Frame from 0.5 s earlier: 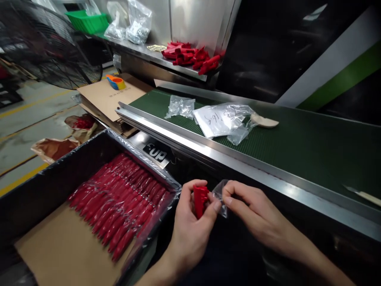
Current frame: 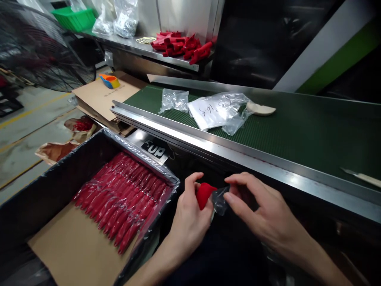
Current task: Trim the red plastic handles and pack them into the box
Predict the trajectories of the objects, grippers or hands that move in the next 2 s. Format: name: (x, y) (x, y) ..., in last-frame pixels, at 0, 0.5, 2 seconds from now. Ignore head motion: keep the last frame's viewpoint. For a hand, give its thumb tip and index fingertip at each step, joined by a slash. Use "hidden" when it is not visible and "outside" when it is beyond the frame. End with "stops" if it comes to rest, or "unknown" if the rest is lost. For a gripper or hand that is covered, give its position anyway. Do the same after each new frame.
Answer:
red plastic handle: (205, 195) (223, 190) (231, 211)
small clear plastic bag: (220, 201) (215, 208) (211, 204)
left hand: (210, 199)/(203, 177) (199, 199)/(204, 189) (206, 187)/(201, 191)
right hand: (226, 196)/(224, 187) (256, 183)/(247, 190) (256, 254)/(246, 247)

